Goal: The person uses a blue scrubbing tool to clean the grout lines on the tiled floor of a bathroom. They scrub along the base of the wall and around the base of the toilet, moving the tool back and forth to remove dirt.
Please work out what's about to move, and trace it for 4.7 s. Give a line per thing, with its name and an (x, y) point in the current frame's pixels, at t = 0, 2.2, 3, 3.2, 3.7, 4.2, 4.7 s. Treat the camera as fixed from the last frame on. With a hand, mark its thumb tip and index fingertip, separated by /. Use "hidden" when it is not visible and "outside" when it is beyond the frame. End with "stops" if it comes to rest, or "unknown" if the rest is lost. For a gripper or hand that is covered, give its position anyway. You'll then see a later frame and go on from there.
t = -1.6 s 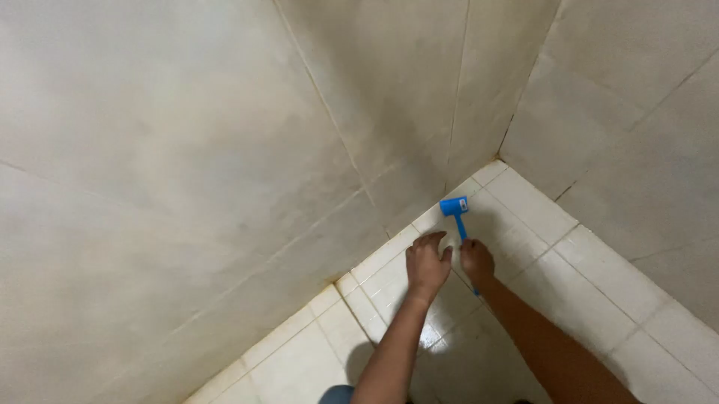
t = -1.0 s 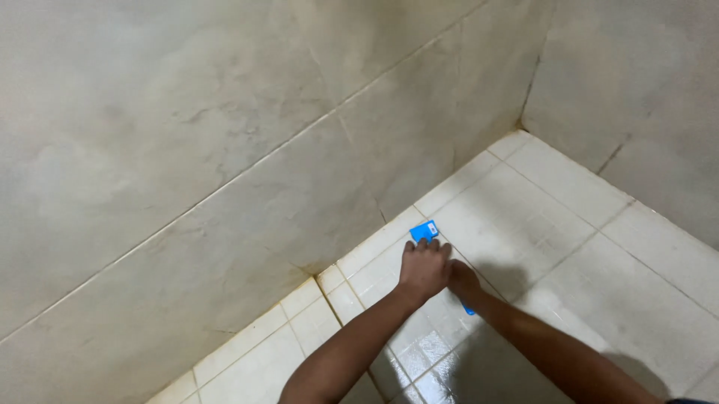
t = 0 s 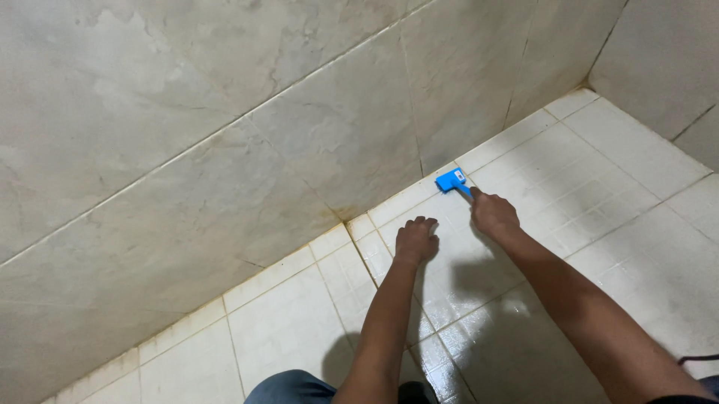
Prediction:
blue scrub brush: (456, 185) (439, 198) (401, 200) (400, 202) (401, 196) (390, 207) (374, 221)
left hand: (435, 239)/(435, 222) (459, 201)/(462, 216) (415, 210)/(418, 226) (409, 211)/(413, 225) (416, 204)/(418, 218) (401, 212)/(405, 225) (379, 228)/(383, 242)

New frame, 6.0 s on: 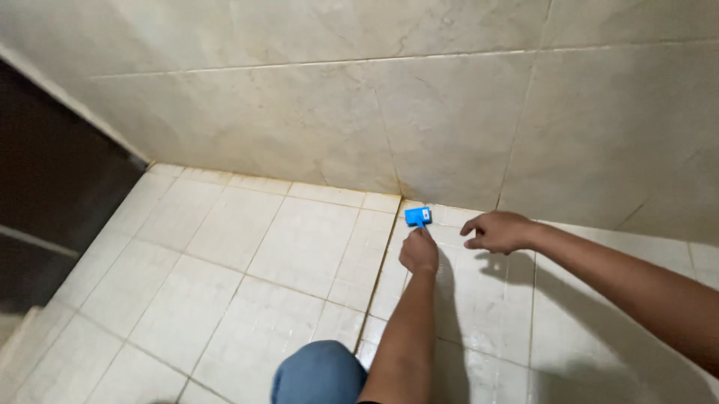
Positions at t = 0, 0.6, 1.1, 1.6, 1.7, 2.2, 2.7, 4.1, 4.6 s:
blue scrub brush: (420, 222) (398, 231) (404, 233) (411, 237) (408, 236) (406, 236) (409, 233) (398, 223) (404, 214)
left hand: (422, 228)/(423, 234) (395, 236)/(392, 237) (402, 241)/(401, 242) (406, 246)/(405, 249) (405, 247)/(404, 249) (403, 246)/(402, 247) (407, 242)/(405, 243) (398, 236)/(396, 236) (403, 229)/(402, 229)
right hand: (465, 244)/(463, 233) (425, 276)/(414, 262) (429, 273)/(424, 257) (435, 274)/(424, 255) (436, 277)/(423, 258) (461, 260)/(457, 246) (517, 198)/(517, 198) (449, 254)/(447, 250) (455, 248)/(454, 246)

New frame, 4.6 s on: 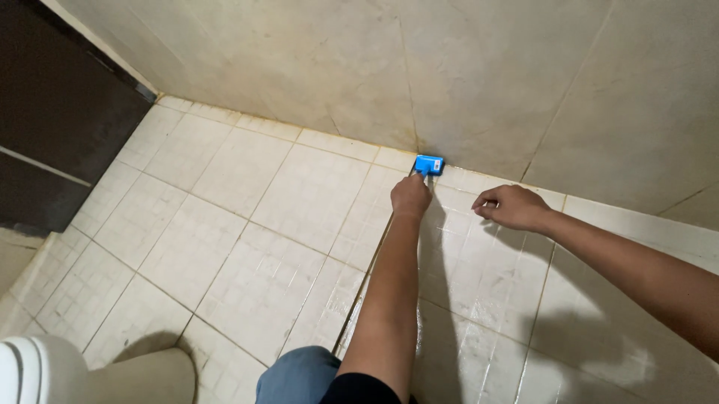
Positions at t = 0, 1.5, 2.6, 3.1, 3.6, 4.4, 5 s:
blue scrub brush: (426, 169) (441, 197) (434, 192) (426, 194) (420, 191) (417, 189) (432, 185)
left hand: (423, 185)/(422, 185) (458, 233)/(444, 207) (446, 223)/(440, 218) (437, 214)/(429, 209) (435, 195)/(426, 206) (446, 201)/(429, 200) (425, 204)/(420, 210)
right hand: (478, 211)/(477, 209) (454, 238)/(438, 199) (442, 223)/(429, 195) (438, 250)/(423, 207) (435, 253)/(436, 224) (435, 248)/(444, 237) (430, 255)/(438, 232)

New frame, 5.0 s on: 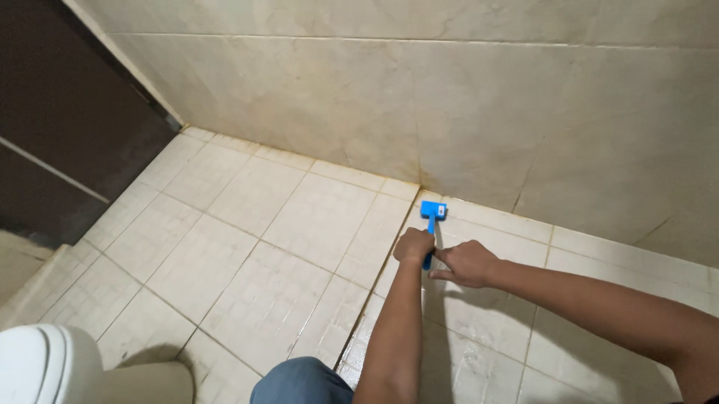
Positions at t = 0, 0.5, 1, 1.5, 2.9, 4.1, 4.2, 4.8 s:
left hand: (426, 234)/(421, 240) (429, 238)/(424, 241) (433, 244)/(427, 243) (426, 229)/(422, 240) (430, 234)/(426, 237) (432, 238)/(428, 224) (432, 232)/(428, 229) (434, 235)/(434, 222)
right hand: (432, 278)/(439, 257) (436, 280)/(441, 264) (439, 283)/(446, 267) (447, 287)/(439, 260) (447, 289)/(440, 264) (441, 271)/(437, 258) (440, 269)/(437, 257) (449, 266)/(439, 255)

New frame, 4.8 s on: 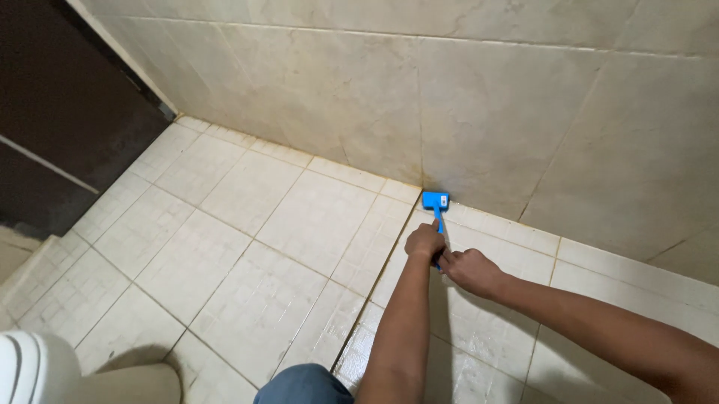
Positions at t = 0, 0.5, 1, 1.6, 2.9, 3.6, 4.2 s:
blue scrub brush: (436, 209) (443, 213) (445, 218) (448, 223) (456, 218) (459, 224) (460, 223)
left hand: (438, 237)/(438, 223) (448, 237)/(443, 238) (451, 234)/(445, 245) (446, 250)/(445, 232) (451, 243)/(452, 234) (458, 239)/(454, 251) (458, 233)/(455, 253)
right hand: (453, 271)/(443, 259) (451, 278)/(454, 268) (465, 289)/(457, 271) (459, 287)/(455, 272) (467, 273)/(455, 263) (464, 279)/(459, 269) (463, 280)/(460, 270)

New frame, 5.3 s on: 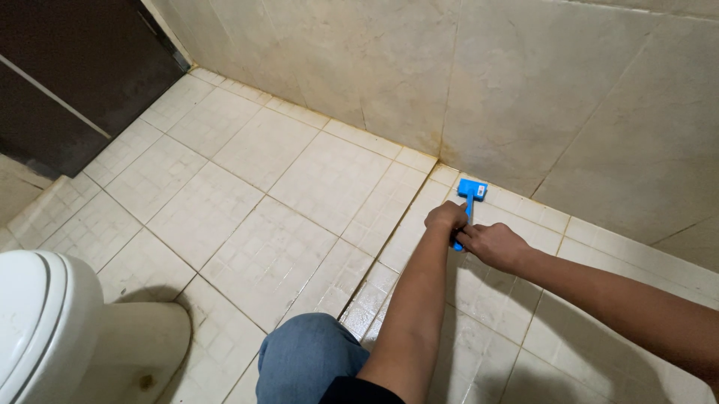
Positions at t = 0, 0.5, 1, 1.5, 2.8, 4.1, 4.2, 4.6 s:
blue scrub brush: (471, 196) (471, 196) (470, 196) (470, 197) (470, 199) (470, 209) stops
left hand: (466, 208)/(458, 221) (466, 208)/(457, 219) (465, 210)/(457, 220) (465, 211)/(457, 219) (465, 210)/(456, 221) (460, 227)/(456, 226) (462, 226)/(456, 226) (466, 221)/(456, 227)

